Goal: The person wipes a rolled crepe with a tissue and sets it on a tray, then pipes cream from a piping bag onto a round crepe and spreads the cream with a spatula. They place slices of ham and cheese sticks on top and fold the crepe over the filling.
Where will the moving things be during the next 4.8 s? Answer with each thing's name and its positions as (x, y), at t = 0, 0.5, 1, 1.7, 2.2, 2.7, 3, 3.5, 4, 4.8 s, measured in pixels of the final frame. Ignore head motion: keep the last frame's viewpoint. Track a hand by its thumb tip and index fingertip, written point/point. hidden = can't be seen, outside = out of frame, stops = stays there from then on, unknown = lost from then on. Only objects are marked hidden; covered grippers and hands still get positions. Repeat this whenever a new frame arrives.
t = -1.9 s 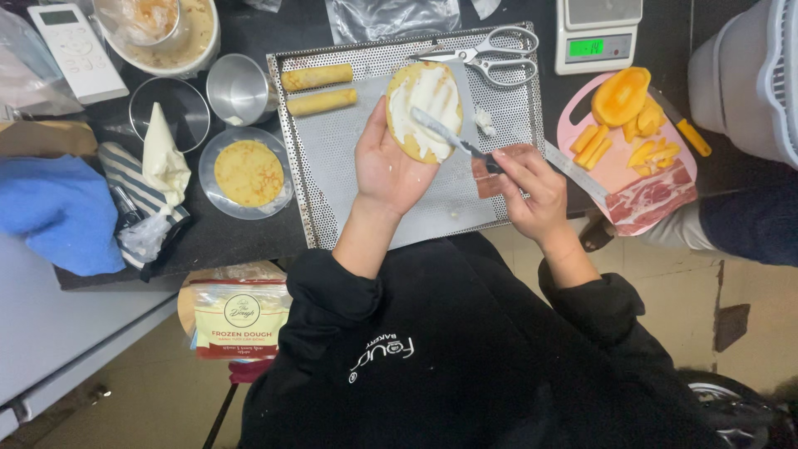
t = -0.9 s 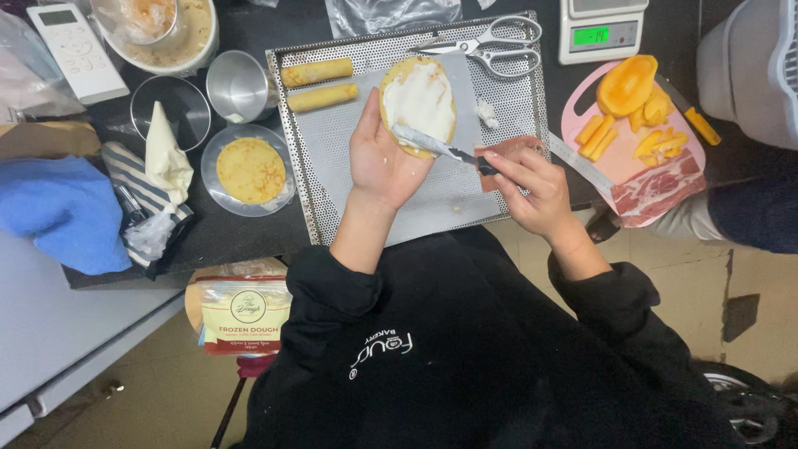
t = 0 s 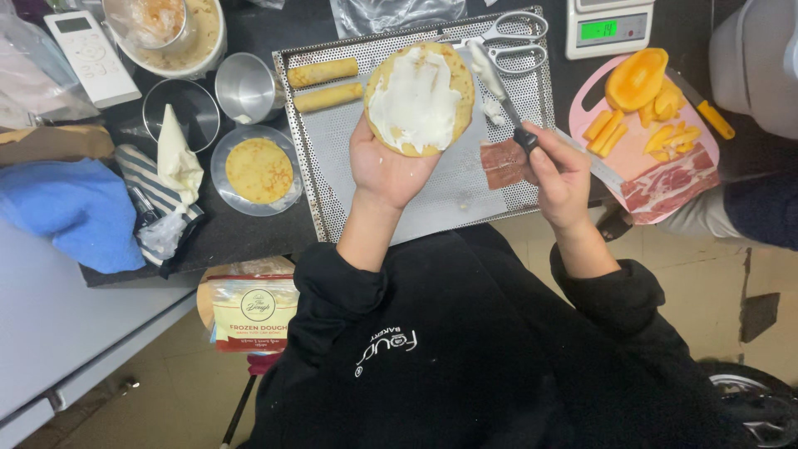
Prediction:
round crepe with white cream: (419, 100) (417, 104) (405, 102) (411, 105) (412, 110) (420, 109) (416, 104) (419, 106) (407, 100) (439, 105)
metal spatula with black handle: (512, 115) (503, 129) (535, 127) (516, 131) (533, 117) (498, 149) (513, 142) (495, 140) (505, 150) (495, 129)
left hand: (375, 97)/(413, 65) (375, 87)/(431, 54) (361, 90)/(412, 55) (372, 92)/(418, 61) (368, 96)/(418, 63) (379, 96)/(426, 66) (383, 100)/(421, 68) (379, 99)/(421, 68) (374, 100)/(407, 69) (392, 103)/(439, 79)
right hand: (533, 152)/(525, 124) (530, 154)/(531, 132) (565, 154)/(569, 131) (545, 160)/(540, 135) (565, 147)/(567, 120) (532, 171)/(528, 147) (543, 169)/(536, 142) (526, 164)/(520, 142) (539, 180)/(526, 159) (513, 159)/(516, 132)

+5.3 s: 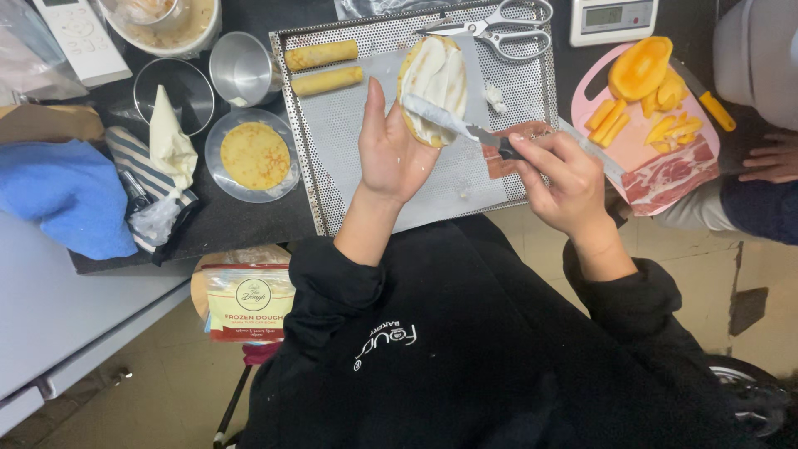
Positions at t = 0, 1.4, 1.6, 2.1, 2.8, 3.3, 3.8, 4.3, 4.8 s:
round crepe with white cream: (433, 90) (425, 86) (431, 91) (414, 85) (410, 83) (453, 131) (449, 124) (430, 109) (423, 108)
metal spatula with black handle: (484, 136) (502, 118) (509, 107) (473, 158) (492, 146) (512, 161) (506, 136) (521, 114) (507, 123)
left hand: (370, 82)/(439, 57) (342, 79)/(424, 50) (346, 80)/(431, 53) (330, 77)/(417, 47) (328, 73)/(416, 45) (373, 76)/(469, 95) (366, 95)/(460, 81) (342, 100)/(428, 67) (329, 95)/(420, 71)
right hand: (520, 160)/(515, 136) (528, 150)/(525, 126) (533, 137)/(529, 111) (505, 176)/(496, 153) (522, 168)/(514, 145) (556, 170)/(548, 151) (535, 157)/(541, 139) (534, 157)/(546, 126) (525, 162)/(525, 130)

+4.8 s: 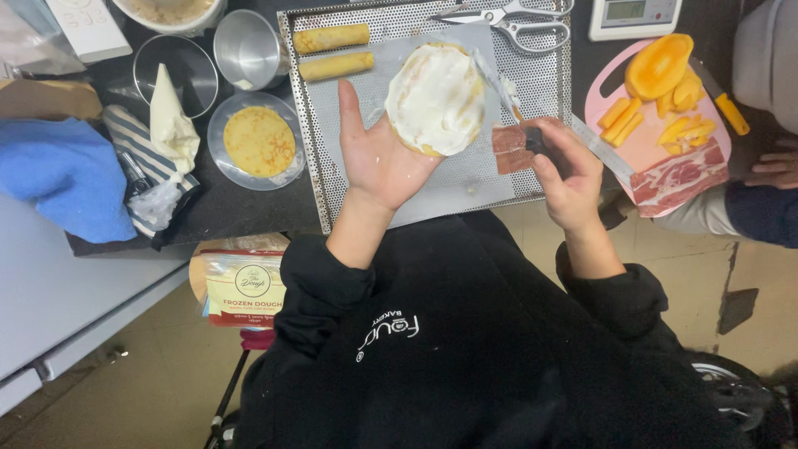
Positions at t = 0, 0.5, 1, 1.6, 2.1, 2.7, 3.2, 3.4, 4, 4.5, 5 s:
round crepe with white cream: (435, 100) (434, 106) (428, 96) (422, 84) (423, 81) (430, 85) (431, 87) (441, 98) (439, 110) (449, 157) (436, 121)
metal spatula with black handle: (520, 118) (525, 125) (539, 117) (519, 153) (493, 157) (492, 158) (496, 153) (534, 120) (543, 143) (563, 126) (526, 146)
left hand: (339, 82)/(433, 61) (330, 85)/(436, 67) (327, 82)/(435, 60) (328, 77)/(429, 45) (338, 72)/(429, 42) (342, 74)/(438, 46) (339, 75)/(438, 49) (340, 76)/(450, 56) (332, 77)/(448, 71) (358, 93)/(461, 117) (341, 79)/(450, 81)
right hand: (536, 159)/(538, 127) (541, 152)/(551, 125) (561, 149)/(569, 119) (545, 174)/(545, 145) (526, 182)/(523, 153) (522, 182)/(520, 150) (530, 180)/(522, 149) (557, 150)/(562, 117) (576, 167)/(583, 138) (605, 148)/(611, 117) (567, 166)/(566, 142)

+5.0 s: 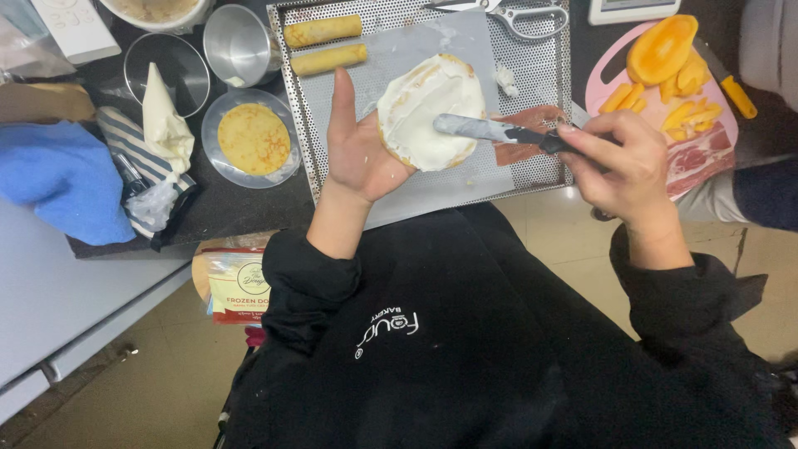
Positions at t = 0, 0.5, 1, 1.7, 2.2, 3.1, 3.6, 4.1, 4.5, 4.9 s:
round crepe with white cream: (431, 114) (443, 130) (428, 114) (406, 93) (396, 89) (389, 79) (442, 135) (453, 153) (462, 156) (459, 146)
metal spatula with black handle: (525, 136) (532, 121) (567, 92) (491, 157) (500, 153) (483, 163) (524, 175) (509, 179) (513, 164) (518, 142)
left hand: (333, 73)/(444, 71) (342, 86)/(458, 81) (325, 82)/(433, 63) (310, 84)/(395, 40) (295, 89)/(385, 45) (291, 88)/(375, 37) (357, 76)/(462, 95) (376, 84)/(479, 121) (383, 90)/(488, 123) (375, 89)/(485, 99)
right hand: (567, 155)/(565, 131) (568, 144)/(571, 120) (583, 126)/(597, 97) (526, 176)/(520, 147) (527, 179)/(520, 152) (506, 187)/(511, 161) (568, 184)/(559, 165) (559, 180)/(543, 170) (562, 173)/(550, 154) (558, 162)/(555, 138)

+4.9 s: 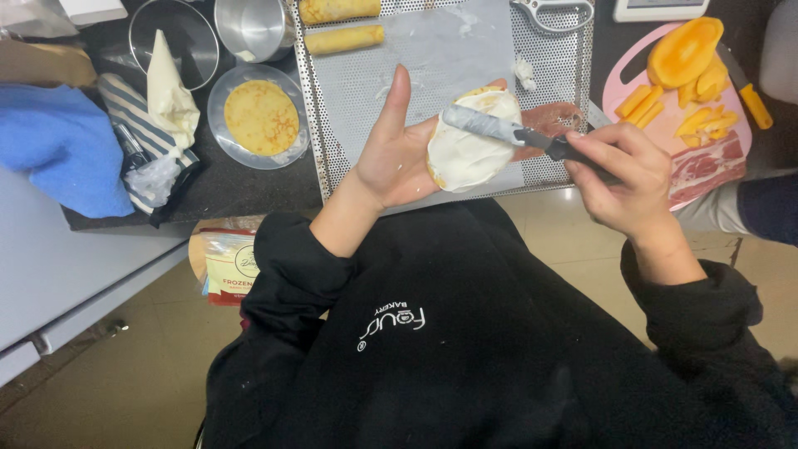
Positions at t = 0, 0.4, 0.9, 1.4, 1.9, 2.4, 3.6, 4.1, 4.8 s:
round crepe with white cream: (474, 138) (462, 126) (450, 108) (450, 107) (449, 109) (446, 107) (439, 99) (445, 104) (444, 109)
metal spatula with black handle: (532, 138) (541, 122) (513, 143) (503, 146) (518, 128) (517, 130) (504, 135) (512, 123) (548, 101)
left hand: (393, 73)/(505, 91) (373, 68)/(485, 79) (364, 81)/(455, 52) (370, 85)/(453, 52) (366, 88)/(453, 55) (365, 90)/(449, 53) (342, 81)/(441, 59) (351, 83)/(451, 61) (342, 76)/(450, 65)
right hand: (571, 161)/(572, 136) (566, 158)/(577, 128) (544, 176)/(549, 152) (547, 175)/(535, 159) (541, 167)/(550, 134) (549, 173)/(554, 146) (536, 173)/(543, 139) (536, 161)/(546, 132) (566, 144)/(583, 118)

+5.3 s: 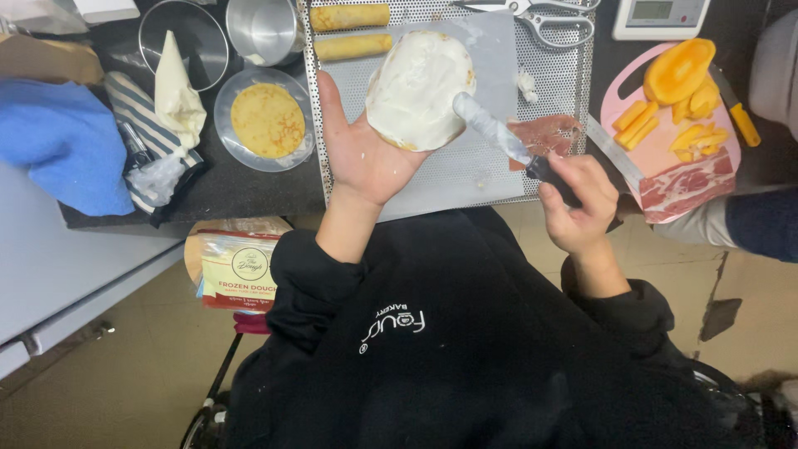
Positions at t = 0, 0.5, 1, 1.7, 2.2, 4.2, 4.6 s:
round crepe with white cream: (420, 91) (435, 139) (434, 128) (459, 182) (445, 169) (424, 133) (424, 133)
metal spatula with black handle: (522, 152) (532, 121) (533, 128) (530, 151) (555, 127) (291, 14) (294, 20)
left hand: (317, 80)/(416, 53) (405, 96)/(452, 110) (385, 82)/(445, 100) (424, 83)/(489, 149) (407, 75)/(476, 137) (291, 192)/(281, 174) (299, 185)/(289, 168)
right hand: (543, 183)/(554, 157) (555, 160)/(533, 155) (550, 170)/(539, 148) (573, 161)/(559, 136) (601, 139)/(588, 114) (319, 15)/outside (323, 18)/outside

